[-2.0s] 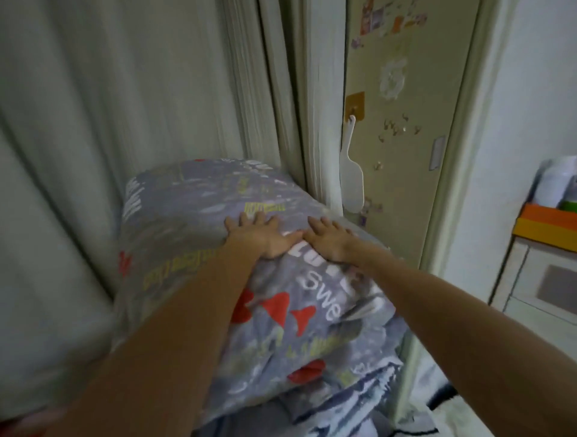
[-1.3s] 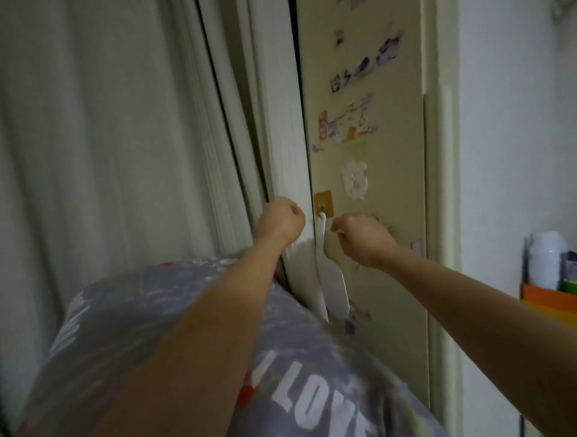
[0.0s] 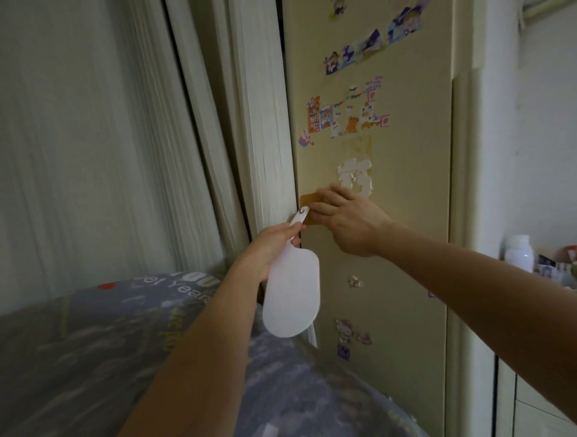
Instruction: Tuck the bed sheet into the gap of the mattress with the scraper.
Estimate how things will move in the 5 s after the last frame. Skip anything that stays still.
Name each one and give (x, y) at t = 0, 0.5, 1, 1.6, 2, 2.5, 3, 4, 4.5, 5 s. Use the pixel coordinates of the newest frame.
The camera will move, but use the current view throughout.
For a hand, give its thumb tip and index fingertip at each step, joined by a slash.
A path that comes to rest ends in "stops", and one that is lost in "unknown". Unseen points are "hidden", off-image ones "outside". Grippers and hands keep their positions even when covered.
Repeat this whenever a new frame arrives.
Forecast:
white plastic scraper: (292, 278) (263, 250) (286, 196) outside hidden hidden hidden hidden hidden hidden
left hand: (300, 221)/(308, 228) (283, 226)/(291, 219) (275, 203)/(272, 195) (94, 249)/(72, 245) unknown
right hand: (328, 225)/(306, 207) (326, 223)/(303, 203) (325, 231)/(305, 211) (111, 256)/(121, 237) unknown

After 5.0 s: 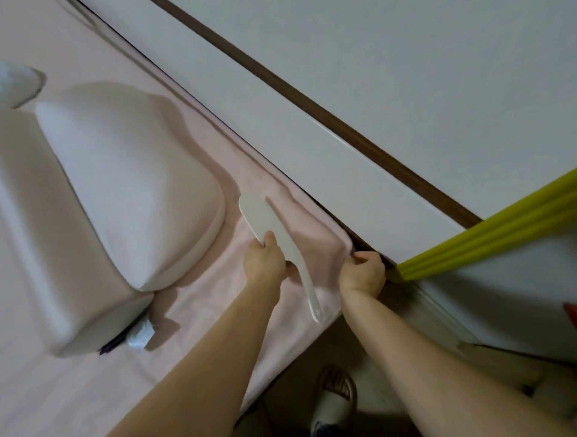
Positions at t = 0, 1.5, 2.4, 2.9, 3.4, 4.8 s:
white plastic scraper: (279, 243) (291, 240) (298, 210) (333, 181) (329, 172) (269, 196)
pink bed sheet: (185, 320) (209, 303) (193, 289) (217, 277) (219, 276) (242, 295)
left hand: (267, 235)/(281, 241) (318, 247)/(300, 249) (285, 202)/(291, 206) (305, 198)/(306, 208) (300, 205)/(308, 199) (271, 223)/(272, 196)
right hand: (355, 258)/(358, 253) (321, 240)/(324, 233) (306, 222)/(305, 222) (358, 186)/(344, 176) (352, 173)/(346, 172) (276, 218)/(271, 211)

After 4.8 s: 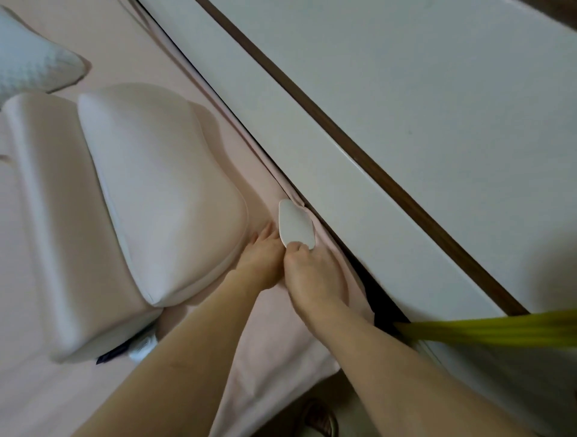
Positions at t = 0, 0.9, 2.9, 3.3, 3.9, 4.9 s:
white plastic scraper: (298, 232) (386, 289) (360, 235) (337, 233) (310, 230) (351, 262)
pink bed sheet: (257, 333) (241, 320) (223, 337) (218, 328) (213, 316) (263, 328)
left hand: (291, 256)/(295, 227) (323, 267)/(328, 263) (354, 268)/(364, 266) unknown
right hand: (301, 256)/(296, 247) (399, 312)/(401, 295) (370, 257)/(377, 249) unknown

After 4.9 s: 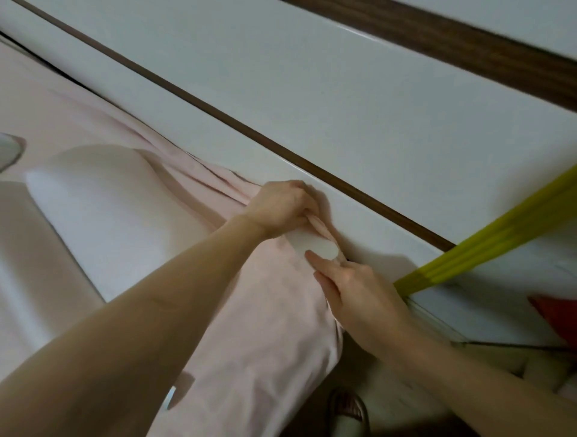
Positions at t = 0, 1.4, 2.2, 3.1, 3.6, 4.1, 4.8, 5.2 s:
white plastic scraper: (316, 250) (300, 233) (283, 220) (236, 195) (233, 194) (221, 183) (206, 171) (178, 153)
pink bed sheet: (257, 324) (266, 303) (252, 285) (242, 272) (240, 279) (252, 276) (48, 119) (53, 126)
left hand: (312, 212)/(323, 211) (262, 227)/(277, 217) (227, 205)/(237, 195) (219, 167)/(220, 181) (229, 180)/(230, 181) (227, 179)/(226, 179) (174, 171)/(171, 157) (181, 165)/(184, 160)
right hand: (314, 267)/(302, 239) (311, 223)/(315, 232) (298, 215)/(295, 221) (254, 196)/(245, 197) (265, 220)/(259, 226) (226, 176)/(230, 180) (223, 170)/(219, 179) (207, 168)/(207, 174)

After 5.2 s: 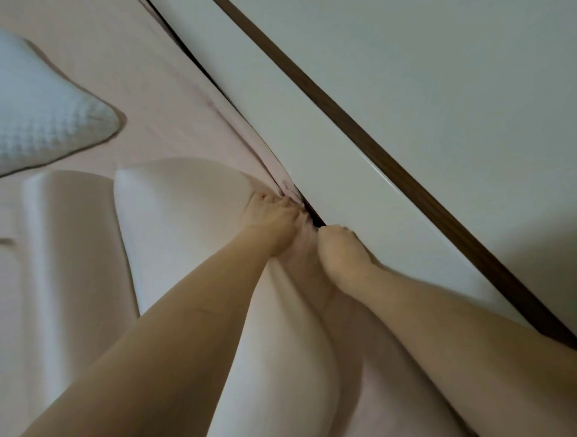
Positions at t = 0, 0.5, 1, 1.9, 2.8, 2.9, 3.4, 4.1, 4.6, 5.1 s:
white plastic scraper: (318, 216) (283, 170) (291, 163) (267, 159) (260, 161) (261, 153) hidden hidden hidden hidden
pink bed sheet: (171, 126) (150, 106) (152, 106) (155, 101) (152, 96) (151, 95) (151, 103) (143, 120) (146, 117) (144, 114)
left hand: (297, 215)/(297, 204) (260, 195)/(258, 174) (253, 151)/(258, 143) (254, 154)/(259, 150) (251, 146)/(256, 147) (258, 140)/(264, 143) (257, 134)/(262, 137) (241, 161)/(220, 125) (250, 166)/(223, 127) (240, 160)/(205, 117)
right hand: (334, 235)/(326, 237) (303, 170)/(300, 177) (307, 171)/(302, 169) (300, 177)/(279, 172) (307, 198)/(290, 196) (301, 171)/(287, 187) (270, 167)/(263, 183) (246, 129)/(247, 131) (236, 118)/(235, 121) (228, 107)/(225, 110)

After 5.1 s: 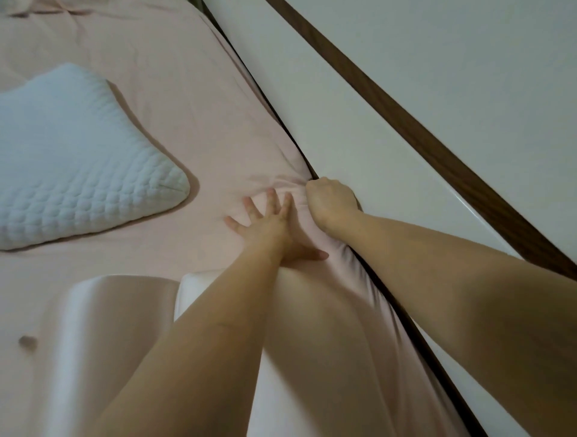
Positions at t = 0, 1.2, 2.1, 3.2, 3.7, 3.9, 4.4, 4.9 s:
pink bed sheet: (221, 185) (235, 223) outside outside outside outside outside hidden
left hand: (327, 255)/(287, 190) (353, 289)/(341, 280) outside outside outside outside outside outside
right hand: (322, 188)/(314, 187) (413, 300)/(401, 307) outside outside outside outside outside unknown

